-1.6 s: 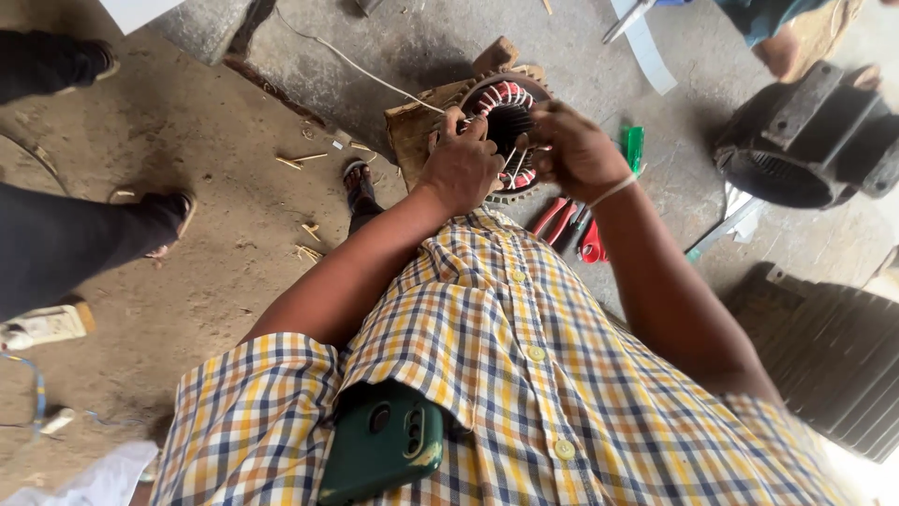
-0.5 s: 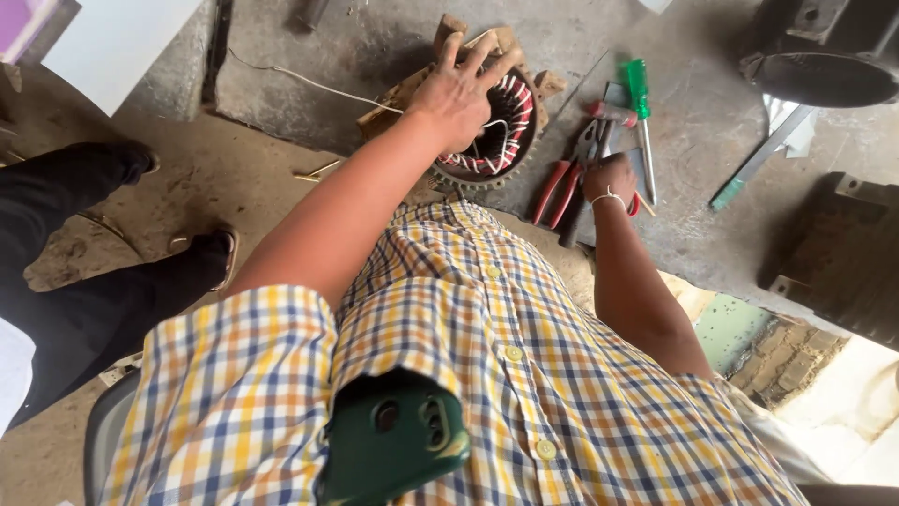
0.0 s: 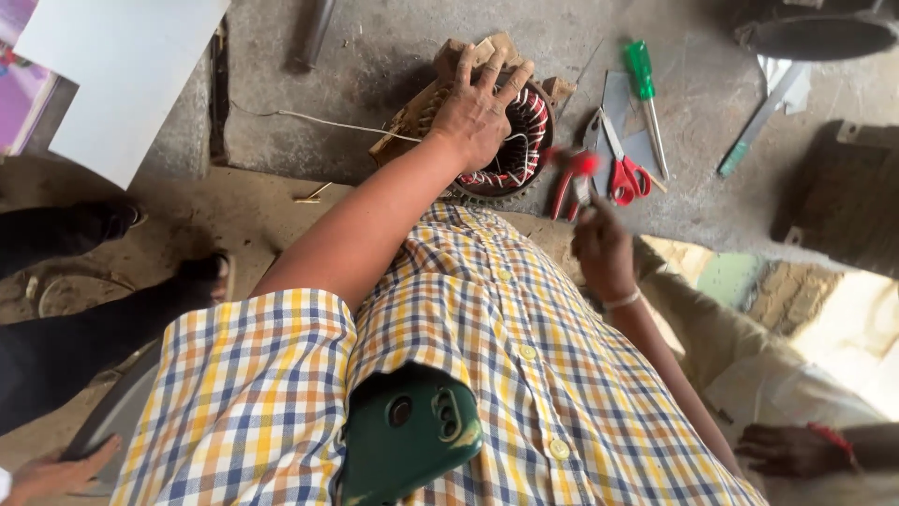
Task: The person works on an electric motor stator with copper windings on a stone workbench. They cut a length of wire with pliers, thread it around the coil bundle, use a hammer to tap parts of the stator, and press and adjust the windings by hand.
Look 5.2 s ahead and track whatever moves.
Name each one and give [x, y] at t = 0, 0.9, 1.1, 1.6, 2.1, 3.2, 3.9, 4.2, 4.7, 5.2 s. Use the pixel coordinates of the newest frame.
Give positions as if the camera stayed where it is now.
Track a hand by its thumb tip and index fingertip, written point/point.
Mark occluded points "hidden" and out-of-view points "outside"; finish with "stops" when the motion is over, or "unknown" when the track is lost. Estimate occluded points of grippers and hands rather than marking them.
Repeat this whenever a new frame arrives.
red-headed mallet hammer: [586, 197] [558, 221] [591, 179] [540, 151] [523, 156] [550, 155] [564, 174] [607, 164] [615, 138] [635, 140]
white lacing string: [517, 146] [526, 147] [523, 146] [513, 193] [513, 190] [514, 183] [504, 179] [505, 180] [514, 185] [513, 187]
left hand: [502, 126]/[480, 133] [510, 125]/[492, 131] [510, 133]/[493, 140] [520, 233]/[525, 214] [519, 231]/[525, 212] [522, 218]/[528, 204] [518, 216]/[515, 201] [519, 215]/[514, 198] [530, 216]/[521, 209] [536, 212]/[526, 210]
right hand: [584, 206]/[584, 195] [556, 238]/[562, 210] [589, 208]/[594, 183] [565, 156]/[546, 128] [558, 170]/[530, 152] [580, 184]/[558, 147] [580, 177]/[566, 169] [599, 160]/[587, 139] [590, 114]/[589, 100] [526, 187]/[516, 188]

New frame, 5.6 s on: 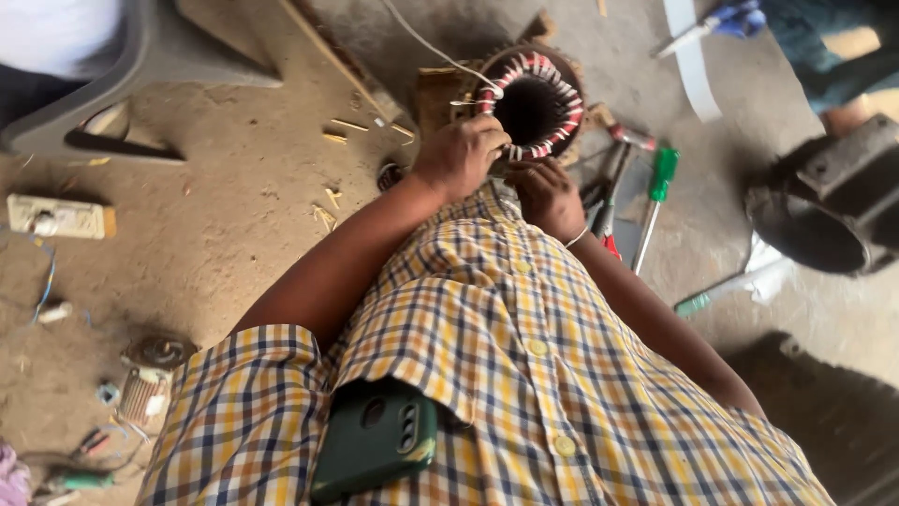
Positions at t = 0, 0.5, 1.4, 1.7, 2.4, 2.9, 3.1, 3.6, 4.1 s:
white lacing string: [504, 162] [519, 162] [527, 185] [519, 179] [524, 147] [526, 171] [521, 178] [527, 177] [531, 160]
left hand: [498, 153]/[506, 140] [515, 159]/[518, 143] [523, 172]/[525, 124] [523, 167]/[531, 112] [520, 169]/[515, 153] [517, 166]/[517, 151] [521, 168]/[516, 149] [513, 156]/[508, 158] [515, 150]/[515, 152]
right hand: [512, 183]/[510, 178] [521, 200]/[522, 193] [526, 156]/[543, 156] [537, 152]/[546, 149] [534, 128]/[557, 144] [521, 187]/[529, 210] [511, 193]/[522, 213] [555, 170]/[556, 169] [541, 165]/[548, 155]

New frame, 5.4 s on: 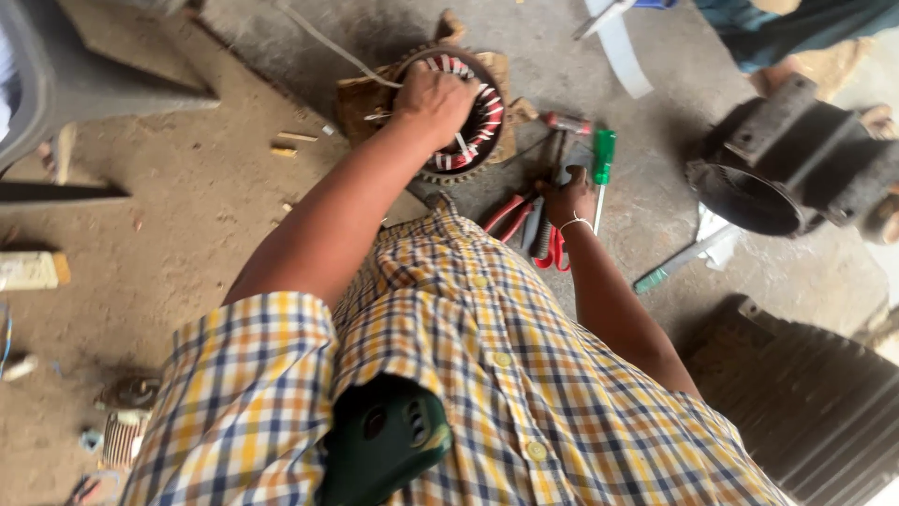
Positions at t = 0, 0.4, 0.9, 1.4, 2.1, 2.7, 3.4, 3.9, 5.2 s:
red-headed mallet hammer: [560, 157] [561, 177] [494, 163] [488, 201] [529, 161] [490, 128] [505, 185] [497, 158] [466, 117]
white lacing string: [461, 145] [468, 147] [467, 144] [471, 147] [469, 172] [473, 171] [467, 168] [463, 168] [485, 172]
left hand: [455, 96]/[461, 85] [451, 88]/[486, 51] [462, 88]/[494, 50] [452, 87]/[493, 52] [473, 207]/[491, 186] [482, 209]/[495, 194] [471, 207]/[481, 194] [467, 208]/[469, 198] [493, 212]/[485, 207]
right hand: [543, 171]/[570, 161] [557, 195]/[554, 181] [511, 202]/[506, 161] [517, 208]/[493, 201] [545, 195]/[547, 159] [519, 161]/[504, 129] [510, 211]/[505, 179] [516, 188]/[512, 155] [525, 150]/[500, 121]

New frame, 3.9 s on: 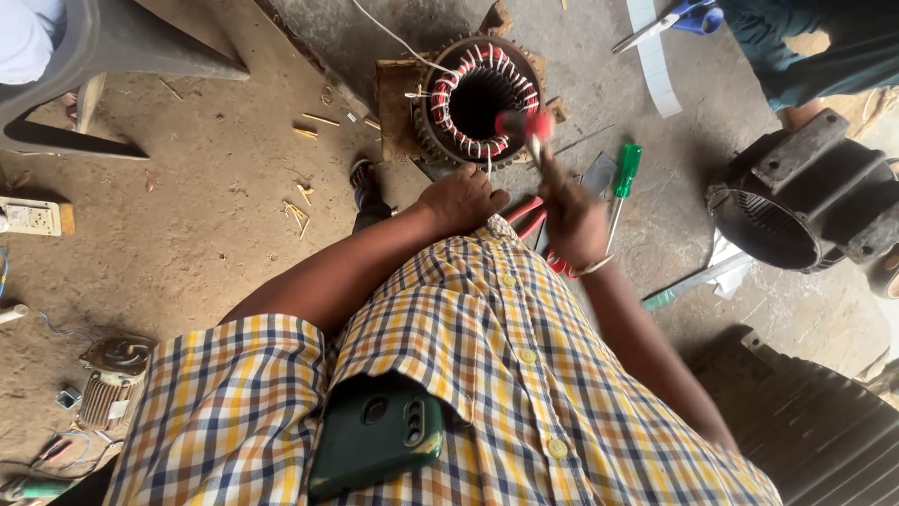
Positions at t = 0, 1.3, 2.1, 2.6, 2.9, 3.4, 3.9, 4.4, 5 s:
red-headed mallet hammer: [537, 149] [516, 104] [608, 149] [604, 126] stops
white lacing string: [489, 164] [510, 171] [500, 137] [479, 146] [468, 151] [450, 158] [434, 161] [449, 162] [457, 162]
left hand: [488, 204]/[491, 195] [514, 211]/[506, 205] [511, 185]/[515, 183] [496, 198]/[492, 196] [498, 188]/[508, 188] [435, 200]/[443, 206] [415, 186]/[445, 178] [463, 133]/[469, 130] [461, 134]/[471, 119]
right hand: [544, 186]/[546, 152] [560, 148]/[539, 118] [598, 169]/[610, 129] [526, 78]/[554, 23] [529, 94]/[547, 93] [522, 143]/[545, 127] [455, 160]/[454, 146] [447, 194]/[445, 176] [475, 137]/[484, 144]

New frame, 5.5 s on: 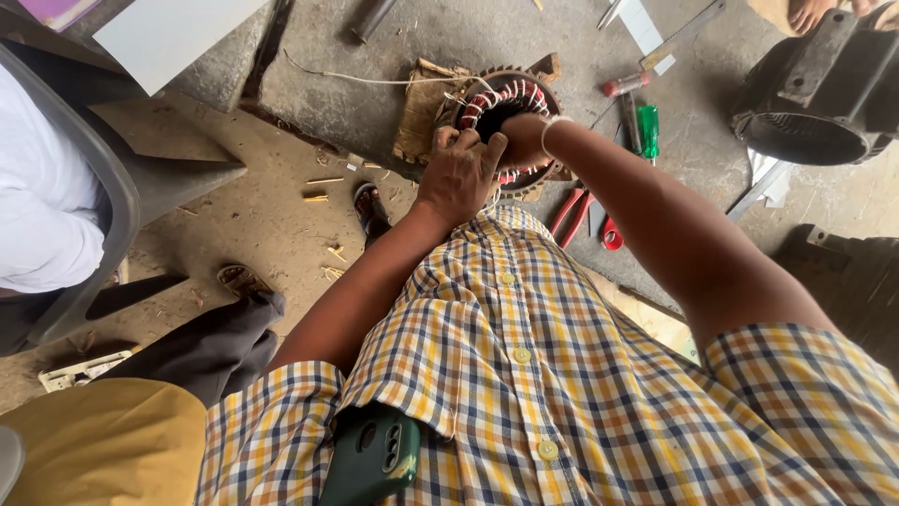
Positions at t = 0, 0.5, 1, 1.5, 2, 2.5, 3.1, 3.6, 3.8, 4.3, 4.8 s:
white lacing string: [494, 197] [511, 153] [503, 166] [501, 202] [506, 194] [507, 203] [511, 190] [503, 182] [505, 186] [499, 195] [512, 206]
left hand: [498, 167]/[504, 128] [491, 164]/[491, 149] [491, 174]/[480, 175] [500, 182]/[481, 176] [501, 178]/[496, 131] [507, 179]/[497, 130] [505, 176]/[497, 127] [499, 181]/[489, 175] [495, 179]/[488, 177] [500, 178]/[482, 170] [508, 176]/[503, 130]
right hand: [498, 168]/[514, 169] [515, 143]/[513, 129] [506, 147]/[523, 156] [519, 224]/[509, 217] [505, 156]/[520, 157] [513, 165]/[520, 165] [507, 205]/[522, 217] [519, 205]/[510, 191] [519, 206]/[511, 196] [505, 215]/[499, 211] [512, 154]/[522, 150]

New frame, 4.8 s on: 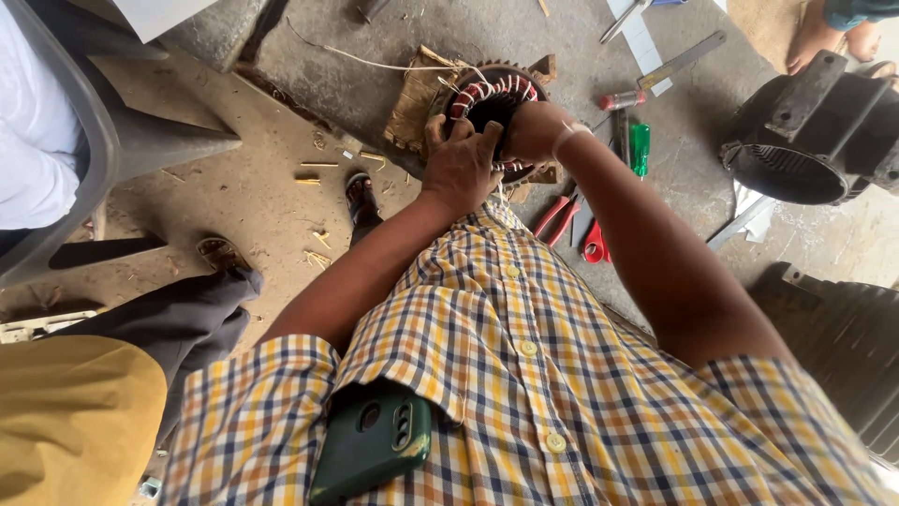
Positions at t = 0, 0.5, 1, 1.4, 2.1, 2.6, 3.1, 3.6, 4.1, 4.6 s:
red-headed mallet hammer: [622, 129] [622, 129] [622, 129] [622, 129] [622, 129] [622, 129] [618, 141] [628, 135] [533, 191] [587, 143]
white lacing string: [500, 205] [503, 199] [504, 197] [502, 200] [513, 179] [508, 177] [490, 151] [490, 153] [502, 153] [508, 168]
left hand: [499, 175]/[497, 127] [505, 178]/[499, 132] [505, 176]/[490, 126] [505, 178]/[494, 131] [498, 174]/[491, 128] [496, 170]/[503, 160] [465, 133]/[469, 133] [479, 121]/[458, 133] [502, 131]/[482, 142] [504, 164]/[494, 168]
right hand: [506, 154]/[516, 152] [506, 161]/[517, 160] [490, 175]/[509, 167] [510, 153]/[516, 157] [535, 163]/[529, 182] [527, 177]/[520, 187] [602, 166]/[621, 151] [623, 155]/[634, 152] [548, 222]/[546, 193] [591, 191]/[593, 164]

